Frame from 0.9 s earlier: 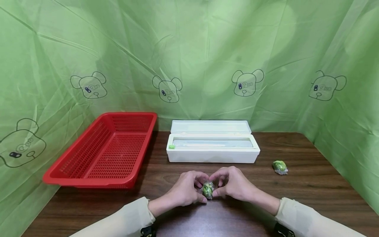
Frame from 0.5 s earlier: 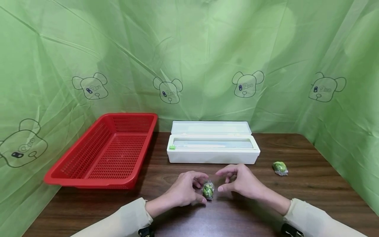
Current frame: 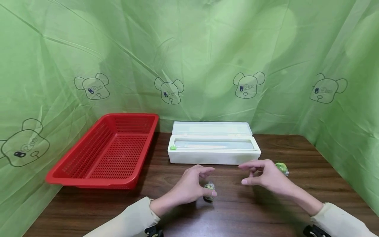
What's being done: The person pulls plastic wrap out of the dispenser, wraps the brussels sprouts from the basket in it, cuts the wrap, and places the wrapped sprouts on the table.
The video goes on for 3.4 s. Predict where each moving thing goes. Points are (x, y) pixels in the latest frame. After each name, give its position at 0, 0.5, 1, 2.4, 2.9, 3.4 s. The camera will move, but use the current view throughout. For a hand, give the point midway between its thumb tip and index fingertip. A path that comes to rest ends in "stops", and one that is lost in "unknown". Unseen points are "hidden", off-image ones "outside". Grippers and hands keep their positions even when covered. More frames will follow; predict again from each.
plastic-wrapped brussels sprout: (282, 169) (282, 169) (281, 169) (270, 175) (255, 179) (238, 188)
left hand: (216, 183) (239, 179) (252, 179) (259, 184) (247, 177) (230, 173)
right hand: (241, 175) (273, 171) (285, 168) (274, 175) (257, 180) (238, 189)

